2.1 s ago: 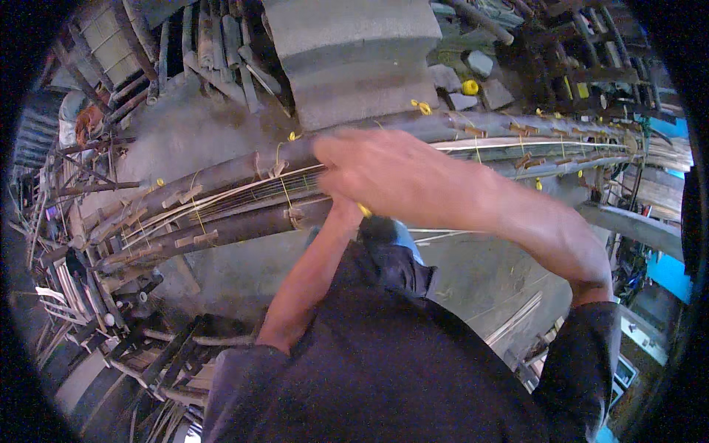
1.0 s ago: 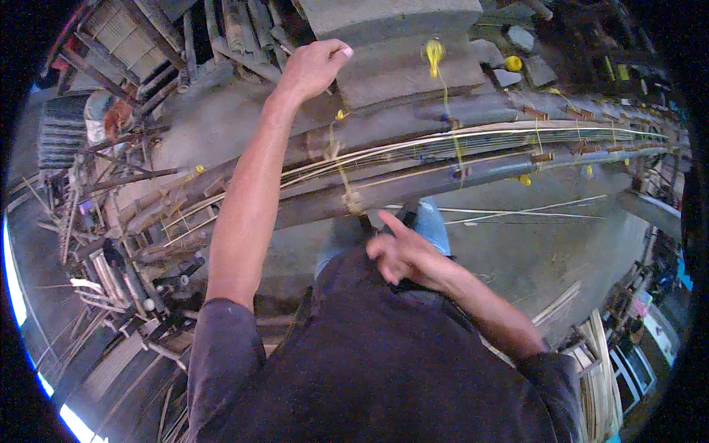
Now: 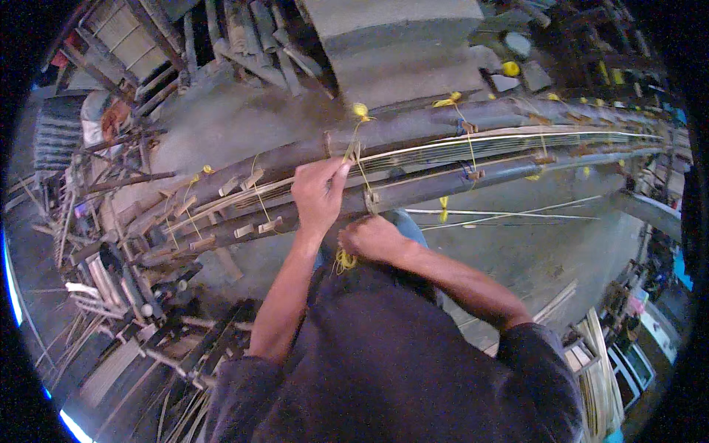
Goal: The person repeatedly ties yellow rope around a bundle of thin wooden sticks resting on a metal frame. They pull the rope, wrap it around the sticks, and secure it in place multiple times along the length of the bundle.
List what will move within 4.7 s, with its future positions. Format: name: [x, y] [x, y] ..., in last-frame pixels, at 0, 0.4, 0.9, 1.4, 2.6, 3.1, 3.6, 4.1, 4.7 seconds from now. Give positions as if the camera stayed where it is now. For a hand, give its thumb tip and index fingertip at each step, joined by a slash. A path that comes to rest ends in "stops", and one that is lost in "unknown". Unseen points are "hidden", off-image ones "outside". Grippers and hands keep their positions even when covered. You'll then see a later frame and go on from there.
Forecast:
yellow rope bundle: [346, 259] [351, 255] [246, 243] [239, 299] hidden hidden hidden hidden hidden
yellow rope bundle: [360, 111] [389, 87] [198, 177] [198, 177] [198, 177] [198, 177] [198, 177] [198, 177] hidden
left hand: [351, 165]/[348, 164] [352, 89]/[349, 93] [132, 187]/[139, 182] [244, 217]/[253, 202] [189, 121]/[201, 114] [127, 211]/[135, 206] [142, 251]/[150, 249] [190, 225]/[188, 215] [209, 212]/[211, 204]
right hand: [340, 246]/[351, 244] [348, 250]/[347, 241] [242, 186]/[255, 180] [253, 244]/[264, 234] [297, 177]/[291, 168] [325, 165]/[317, 155] [257, 255]/[250, 243] [269, 260]/[273, 257] [144, 259]/[147, 253]

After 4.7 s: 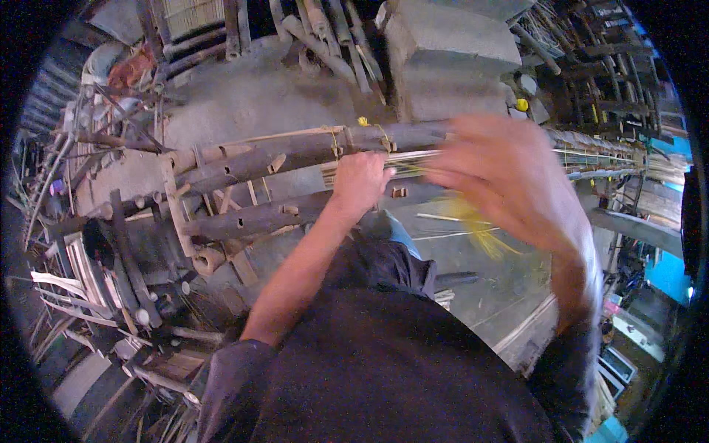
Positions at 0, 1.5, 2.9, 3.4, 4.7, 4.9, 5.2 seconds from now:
long thin bamboo strip: hidden hidden hidden hidden [563, 264] [592, 242] [587, 195]
left hand: [385, 165]/[384, 157] [337, 174]/[332, 170] [290, 64]/[285, 63] [517, 107]/[518, 92] [528, 253]/[530, 237] [530, 258]/[525, 247] [534, 202]/[524, 200]
right hand: [417, 179]/[411, 174] [366, 225]/[368, 217] [413, 336]/[410, 316] [477, 247]/[476, 244] [560, 265]/[556, 265] [590, 242]/[588, 240] [525, 222]/[523, 221]

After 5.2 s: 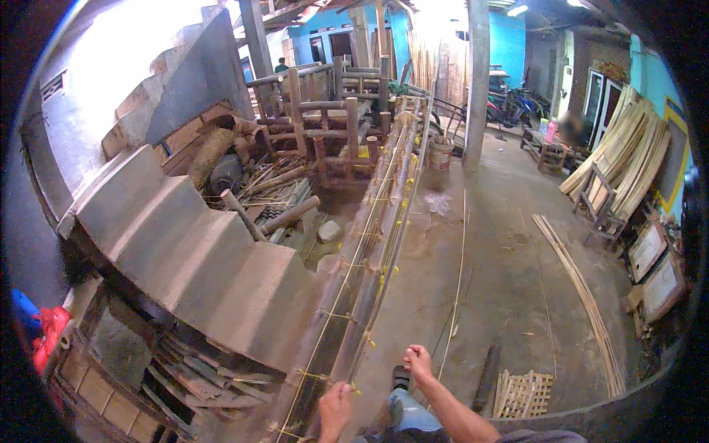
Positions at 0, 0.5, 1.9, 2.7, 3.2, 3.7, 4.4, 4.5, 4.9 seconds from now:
long thin bamboo strip: [380, 282] [349, 260] [390, 145] [401, 112] [403, 119] [400, 112] [398, 124] stops
yellow rope bundle: hidden hidden hidden hidden hidden [415, 131] [415, 131] [415, 131] [397, 124]
left hand: [350, 385]/[352, 387] outside [370, 148]/[370, 150] [398, 129]/[394, 132] [427, 92]/[419, 89] [401, 122]/[403, 129] [401, 134]/[399, 136] stops
right hand: [410, 344]/[412, 342] [460, 409]/[464, 410] [479, 251]/[483, 257] [404, 106]/[399, 109] [416, 88]/[412, 91] [407, 93]/[409, 99] [430, 140]/[426, 144] [423, 143]/[420, 148] [405, 120]/[404, 121]

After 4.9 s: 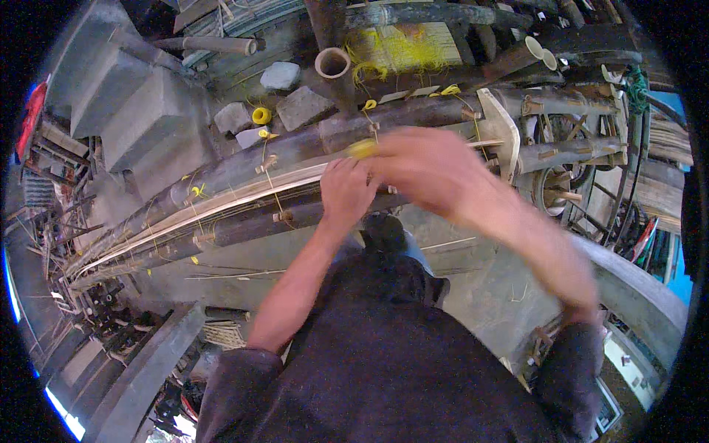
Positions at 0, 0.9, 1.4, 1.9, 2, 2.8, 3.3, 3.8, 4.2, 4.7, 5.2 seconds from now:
long thin bamboo strip: [249, 198] [196, 214] stops
yellow rope bundle: [361, 148] [379, 70] hidden hidden hidden hidden [270, 135] [270, 135] [266, 185] [266, 240] [262, 240]
yellow rope bundle: [370, 105] [348, 247] hidden hidden hidden hidden hidden [296, 234] [232, 128] [289, 110] [274, 115]
yellow rope bundle: [448, 91] [448, 91] [448, 91] [449, 91] [439, 74] hidden hidden [406, 209] hidden hidden hidden
left hand: [380, 170]/[376, 161] [358, 56]/[363, 64] [430, 109]/[422, 98] [471, 151]/[466, 150] [465, 157]/[460, 154] [464, 129]/[453, 127] [206, 157]/[209, 157] [246, 168]/[238, 139] [291, 186]/[285, 184] [271, 120]/[277, 134] [182, 137]/[188, 131]
right hand: [372, 186]/[371, 182] [360, 243]/[351, 232] [463, 211]/[462, 202] [436, 80]/[430, 70] [450, 96]/[441, 83] [456, 242]/[453, 226] [383, 260]/[383, 251] [303, 244]/[303, 241] [252, 117]/[276, 110] [274, 259]/[280, 254] [232, 265]/[233, 250]

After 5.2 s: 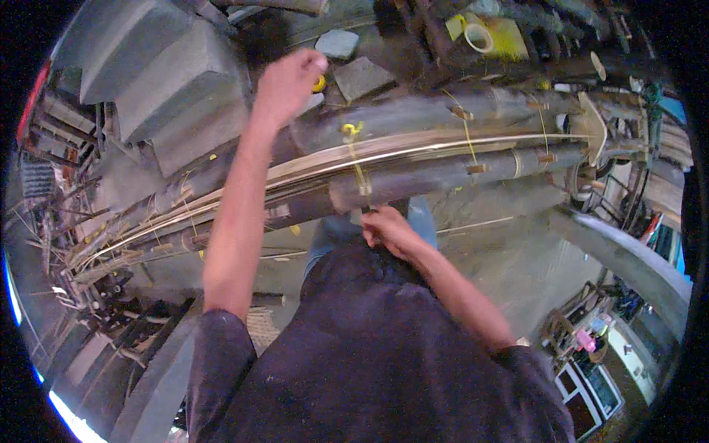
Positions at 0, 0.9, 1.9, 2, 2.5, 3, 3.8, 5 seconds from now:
yellow rope bundle: [420, 201] [449, 195] hidden hidden hidden hidden hidden hidden
yellow rope bundle: hidden hidden [273, 237] [196, 192] [202, 167] [174, 59] hidden hidden
yellow rope bundle: hidden [273, 130] [273, 130] [269, 151] [257, 262] [253, 254] hidden hidden
left hand: [330, 65]/[325, 64] [344, 127]/[348, 145] [257, 195]/[256, 182] [260, 195]/[256, 186] [252, 194]/[254, 191] [167, 47]/[182, 58] [187, 213]/[191, 202] [133, 91]/[142, 91]
right hand: [378, 232]/[367, 216] [327, 242]/[334, 238] [253, 225]/[252, 225] [203, 198]/[203, 194] [246, 251]/[254, 248] [252, 269]/[250, 259] [170, 253]/[172, 248] [192, 242]/[185, 233]

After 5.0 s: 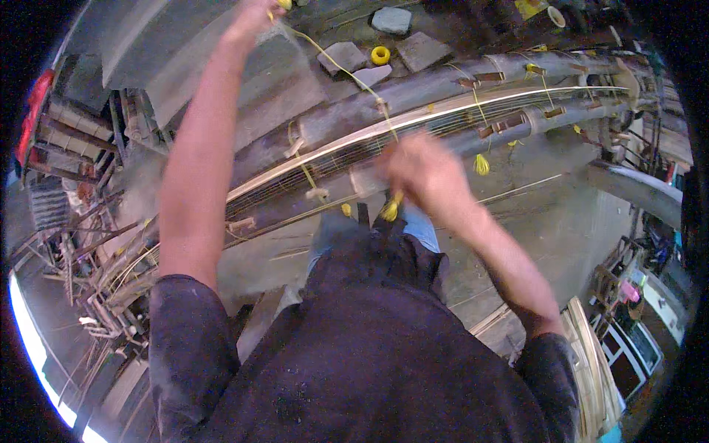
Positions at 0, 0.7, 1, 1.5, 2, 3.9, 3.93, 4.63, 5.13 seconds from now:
yellow rope bundle: hidden hidden hidden hidden hidden [235, 249] [235, 249] [201, 131] [228, 129]
yellow rope bundle: hidden hidden hidden hidden hidden hidden hidden [120, 156] [194, 229]
yellow rope bundle: [282, 6] hidden hidden hidden [303, 234] hidden hidden hidden hidden
yellow rope bundle: [391, 208] [335, 213] [335, 213] [228, 198] [269, 130] hidden hidden hidden hidden
left hand: outside [370, 136]/[366, 127] [239, 115]/[231, 114] [309, 160]/[306, 156] [301, 164]/[305, 163] [180, 177]/[179, 170] [185, 182]/[186, 172] [224, 203]/[225, 202] [205, 128]/[213, 138]
right hand: [392, 169]/[381, 158] [410, 121]/[407, 114] [377, 254]/[373, 239] [211, 180]/[209, 170] [308, 247]/[311, 242] [252, 265]/[251, 258] [243, 262]/[242, 256] [217, 267]/[228, 264] [266, 207]/[260, 201]

